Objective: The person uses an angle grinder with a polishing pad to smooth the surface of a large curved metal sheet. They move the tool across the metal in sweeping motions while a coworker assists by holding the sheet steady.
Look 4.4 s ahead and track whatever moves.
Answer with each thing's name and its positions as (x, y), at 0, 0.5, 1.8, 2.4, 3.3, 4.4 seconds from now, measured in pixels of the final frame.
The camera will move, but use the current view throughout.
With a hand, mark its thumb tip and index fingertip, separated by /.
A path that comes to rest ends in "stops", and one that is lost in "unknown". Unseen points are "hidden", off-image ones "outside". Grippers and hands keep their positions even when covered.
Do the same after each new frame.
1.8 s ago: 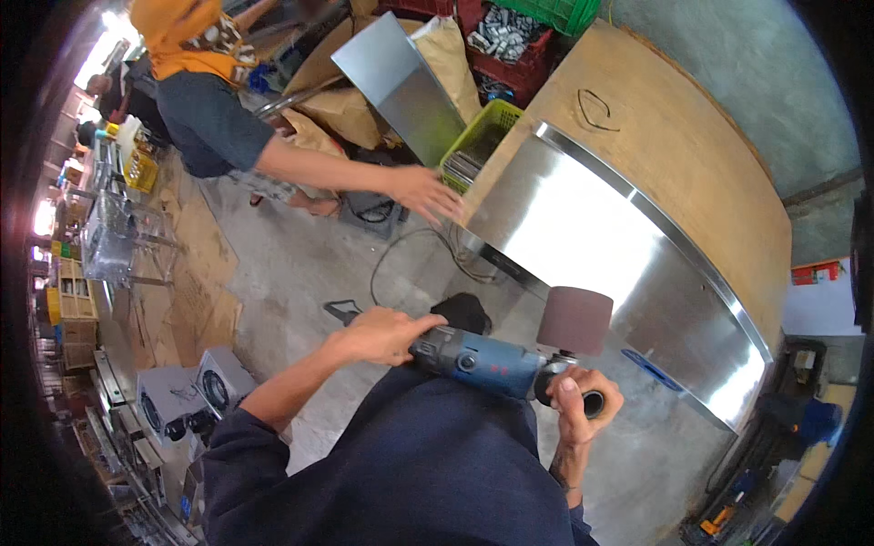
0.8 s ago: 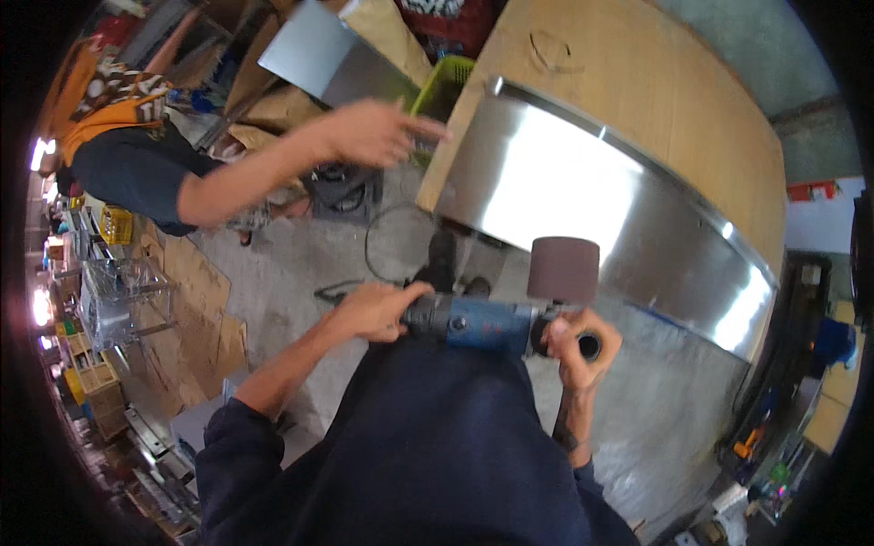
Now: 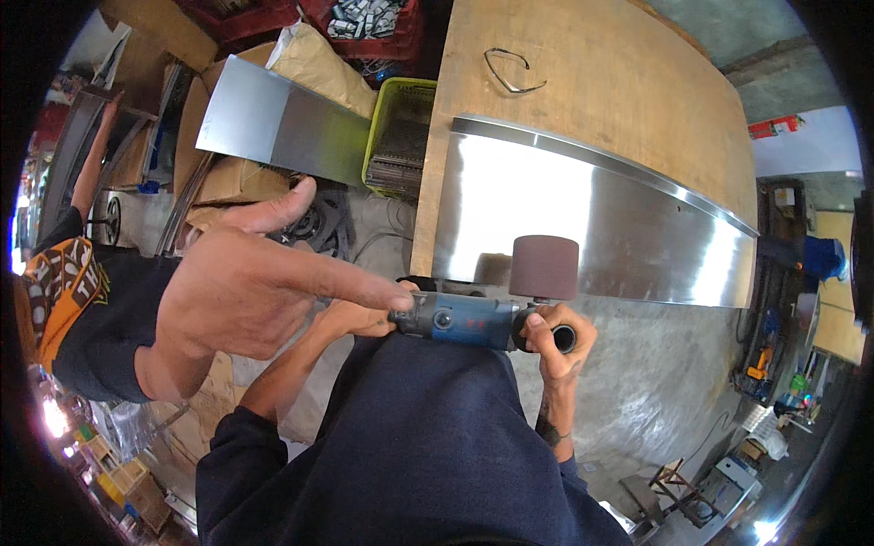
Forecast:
blue angle grinder with maroon polishing drum: (475, 321) (465, 322) (457, 321) (443, 286) (394, 207) (425, 213)
left hand: (392, 327)/(416, 290) (383, 319)/(408, 286) (391, 339)/(405, 301) (364, 299)/(376, 269) (322, 220)/(337, 192) (345, 225)/(362, 195)
right hand: (536, 316)/(539, 339) (522, 317)/(529, 343) (509, 298)/(518, 315) (482, 274)/(496, 295) (437, 201)/(435, 224) (467, 203)/(469, 223)

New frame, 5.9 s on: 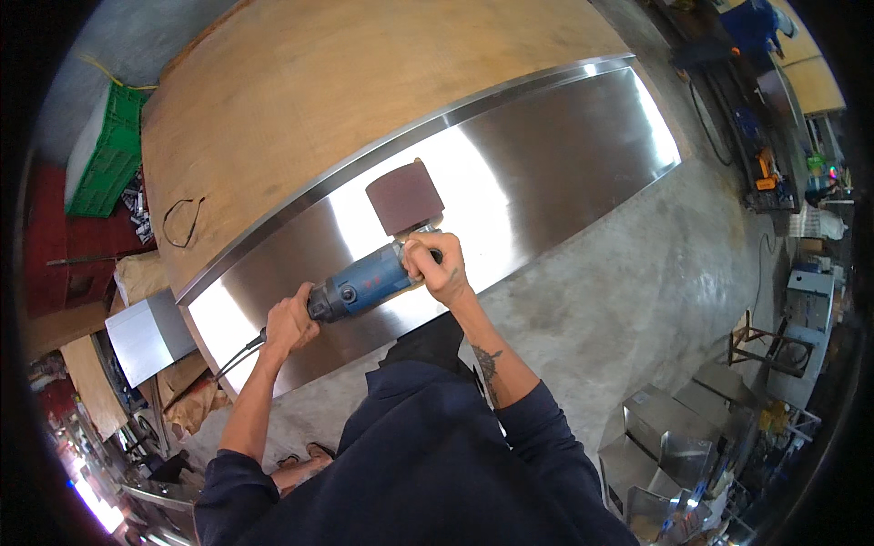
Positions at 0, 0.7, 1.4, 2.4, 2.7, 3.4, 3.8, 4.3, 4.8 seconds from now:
blue angle grinder with maroon polishing drum: (374, 277) (495, 228) (591, 164) (664, 122) (666, 126) (663, 136) (659, 139) (648, 151) (647, 167)
left hand: (309, 322)/(310, 288) (404, 291)/(403, 255) (517, 225)/(508, 196) (610, 164)/(600, 142) (617, 162)/(605, 141) (607, 177)/(599, 153) (602, 187)/(590, 159) (586, 195)/(578, 174) (579, 212)/(572, 190)
right hand: (411, 242)/(418, 271) (555, 195)/(560, 223) (646, 135)/(646, 156) (705, 108)/(702, 109) (708, 111)/(705, 120) (710, 118)/(708, 133) (705, 120)/(704, 134) (698, 131)/(695, 147) (697, 141)/(696, 160)

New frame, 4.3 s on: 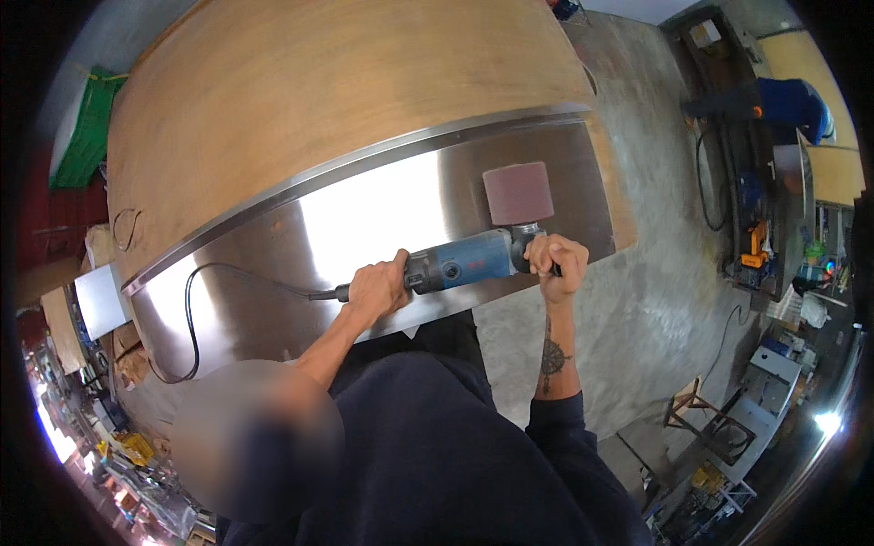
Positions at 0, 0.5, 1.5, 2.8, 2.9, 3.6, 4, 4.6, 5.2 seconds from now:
blue angle grinder with maroon polishing drum: (478, 258) (463, 279) (326, 339) (180, 377) (176, 377) (168, 382) (182, 376) (187, 378) (161, 379)
left hand: (398, 288)/(398, 265) (383, 305)/(386, 280) (287, 351)/(285, 329) (173, 387)/(166, 364) (169, 389)/(163, 365) (162, 395)/(156, 372) (172, 388)/(166, 363) (176, 388)/(171, 363) (157, 392)/(151, 370)
right hand: (556, 248)/(546, 268) (539, 267)/(531, 289) (378, 341)/(384, 359) (173, 385)/(185, 397) (168, 388)/(181, 400) (152, 393)/(161, 400) (169, 387)/(179, 396) (173, 391)/(186, 399) (146, 395)/(153, 397)

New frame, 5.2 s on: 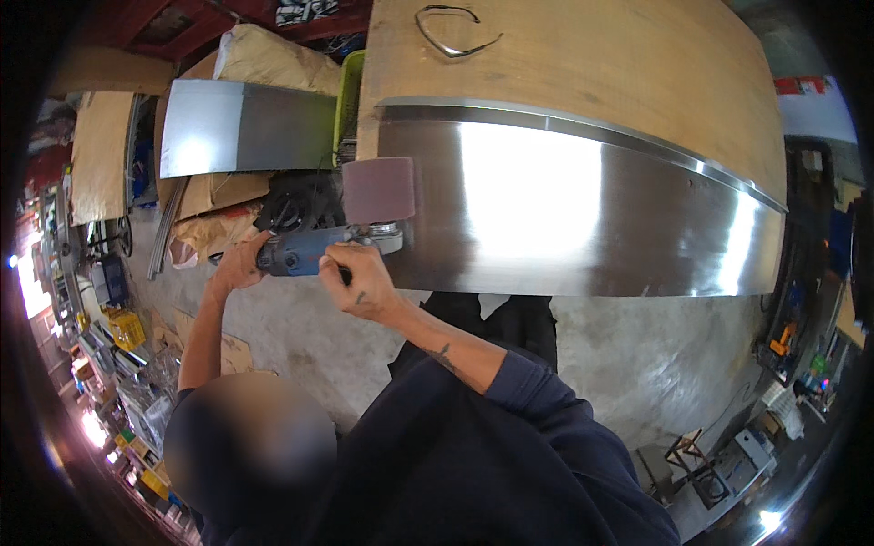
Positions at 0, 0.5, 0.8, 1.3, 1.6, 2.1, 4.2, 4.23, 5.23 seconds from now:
blue angle grinder with maroon polishing drum: (317, 251) (386, 248) (448, 251) (567, 257) (621, 258) (685, 264) (758, 275) stops
left hand: (264, 270)/(269, 238) (310, 262)/(319, 229) (354, 260)/(367, 228) (469, 258)/(481, 232) (535, 252)/(547, 228) (618, 260)/(626, 240) (719, 273)/(722, 257) stops
right hand: (325, 265)/(338, 271) (422, 256)/(428, 268) (513, 258)/(513, 273) (641, 262)/(630, 273) (683, 260)/(672, 272) (730, 268)/(722, 281) (785, 277)/(780, 287) stops

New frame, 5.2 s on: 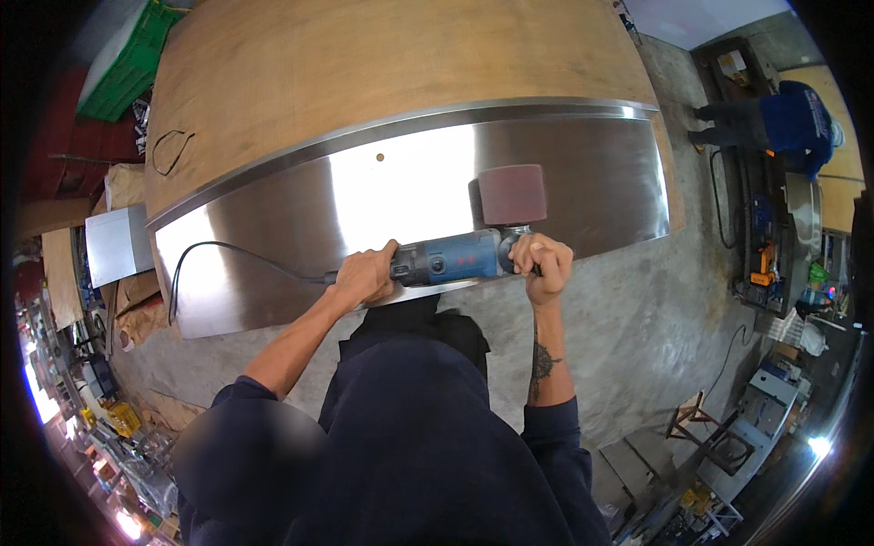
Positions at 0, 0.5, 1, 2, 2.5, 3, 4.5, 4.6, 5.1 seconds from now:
blue angle grinder with maroon polishing drum: (466, 257) (463, 251) (457, 258) (445, 269) (420, 277) (472, 263) (668, 227) (674, 227) (695, 220)
left hand: (382, 277)/(388, 255) (381, 273)/(387, 249) (378, 283)/(382, 256) (369, 301)/(370, 269) (342, 311)/(344, 277) (384, 294)/(388, 262) (621, 241)/(618, 223) (629, 242)/(626, 224) (660, 235)/(657, 218)
right hand: (537, 246)/(529, 268) (530, 233)/(524, 255) (517, 236)/(514, 258) (500, 251)/(499, 274) (475, 260)/(476, 283) (533, 248)/(530, 271) (703, 216)/(700, 229) (707, 217)/(704, 229) (723, 213)/(721, 223)

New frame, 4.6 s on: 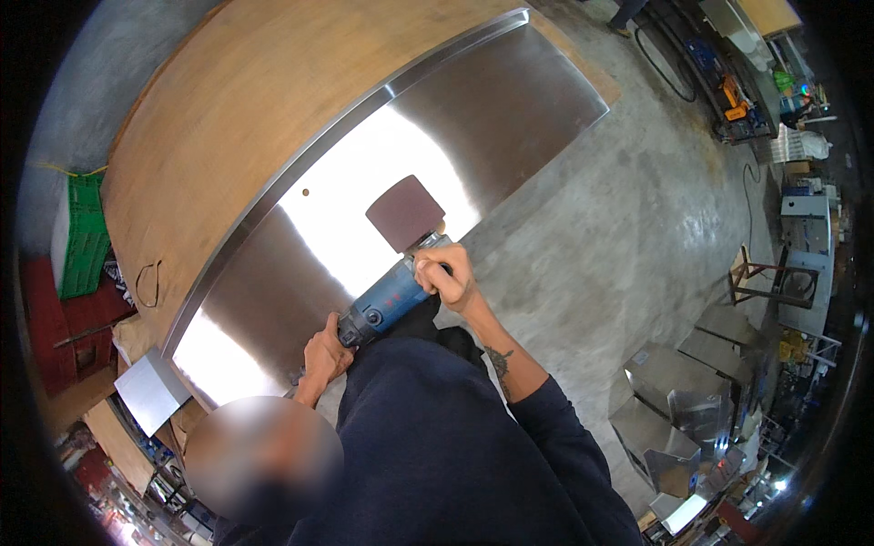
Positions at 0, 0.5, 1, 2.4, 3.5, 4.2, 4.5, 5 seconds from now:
blue angle grinder with maroon polishing drum: (396, 293) (458, 234) (532, 165) (548, 165) (398, 296) (327, 371) (302, 397) (267, 435)
left hand: (348, 345)/(337, 322) (399, 300)/(386, 275) (464, 237)/(453, 211) (485, 234)/(473, 209) (352, 342)/(344, 322) (312, 399)/(297, 375) (295, 417)/(281, 397) (269, 446)/(256, 428)
right hand: (423, 263)/(433, 284) (505, 190)/(511, 213) (582, 120)/(587, 141) (601, 124)/(603, 145) (432, 258)/(439, 279) (331, 358)/(344, 372) (301, 395)/(316, 405) (261, 440)/(276, 448)

